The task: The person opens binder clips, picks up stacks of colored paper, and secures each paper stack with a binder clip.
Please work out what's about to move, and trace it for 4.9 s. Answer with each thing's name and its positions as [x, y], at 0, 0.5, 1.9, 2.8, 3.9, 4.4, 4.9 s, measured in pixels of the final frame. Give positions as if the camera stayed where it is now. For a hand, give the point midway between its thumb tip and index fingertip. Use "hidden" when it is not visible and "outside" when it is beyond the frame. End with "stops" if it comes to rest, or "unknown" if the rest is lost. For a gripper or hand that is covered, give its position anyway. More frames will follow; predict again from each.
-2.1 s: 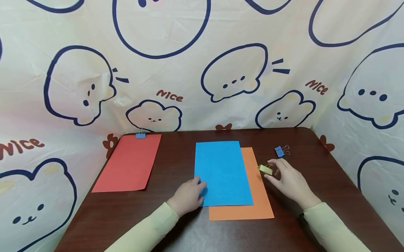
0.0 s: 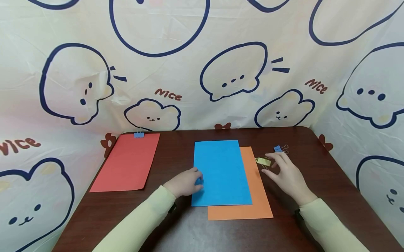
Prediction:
yellow binder clip: [263, 162] [261, 161] [244, 151] stops
left hand: [198, 185] [199, 177] [199, 173] [201, 170] [199, 163] stops
right hand: [261, 164] [258, 162] [242, 152] stops

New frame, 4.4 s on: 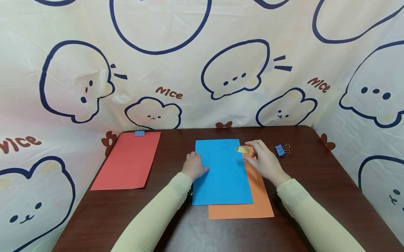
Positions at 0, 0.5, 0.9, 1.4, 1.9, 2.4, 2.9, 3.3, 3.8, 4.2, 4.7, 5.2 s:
left hand: [200, 162] [200, 161] [200, 161] [200, 160] [200, 161] [200, 161] [200, 159] [197, 159] [194, 156] stops

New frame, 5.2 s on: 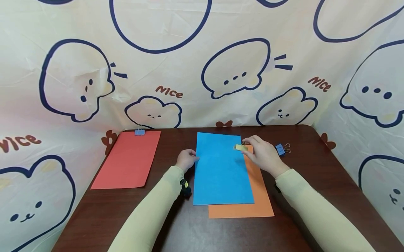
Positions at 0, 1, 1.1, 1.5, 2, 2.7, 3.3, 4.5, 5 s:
yellow binder clip: [241, 148] [232, 141] [231, 140] [227, 136] [224, 132] [224, 132] [223, 132] [221, 136] [222, 137]
right hand: [239, 147] [230, 139] [229, 138] [225, 135] [222, 131] [221, 130] [220, 128] [218, 132] [218, 133]

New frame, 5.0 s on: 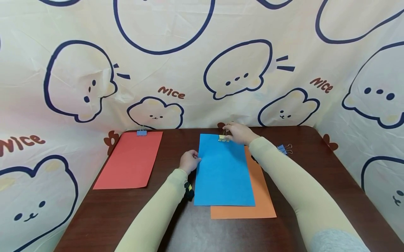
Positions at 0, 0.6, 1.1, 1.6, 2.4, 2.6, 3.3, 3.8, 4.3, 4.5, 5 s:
left hand: [196, 158] [196, 158] [196, 159] [196, 158] [196, 158] [196, 158] [196, 158] [195, 158] [195, 158] [196, 158] [204, 170]
right hand: [220, 134] [220, 132] [220, 133] [224, 136] [236, 159] [237, 163] [239, 172] stops

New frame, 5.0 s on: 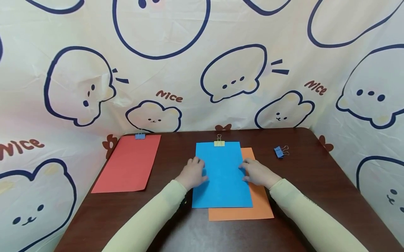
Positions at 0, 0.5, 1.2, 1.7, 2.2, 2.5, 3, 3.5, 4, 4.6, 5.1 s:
yellow binder clip: [219, 143] [219, 143] [219, 143] [219, 143] [210, 143] [208, 142] [199, 140] [194, 137] [187, 134] [185, 134] [183, 135]
blue paper stack: [221, 174] [221, 174] [221, 173] [221, 173] [211, 172] [206, 172] [198, 168] [193, 165] [187, 160] [183, 161] [179, 160]
left hand: [202, 172] [208, 193] [208, 196] [206, 196] [198, 195] [193, 193] [186, 188] [182, 184] [177, 179] [172, 178] [168, 178]

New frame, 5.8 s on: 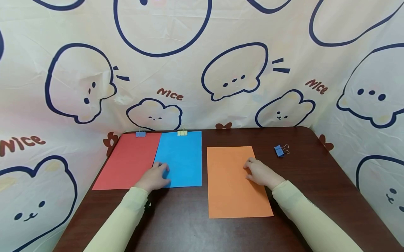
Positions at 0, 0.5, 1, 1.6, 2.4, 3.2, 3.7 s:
left hand: [165, 176] [165, 176] [165, 176] [165, 176] [186, 181] [207, 198] [210, 198]

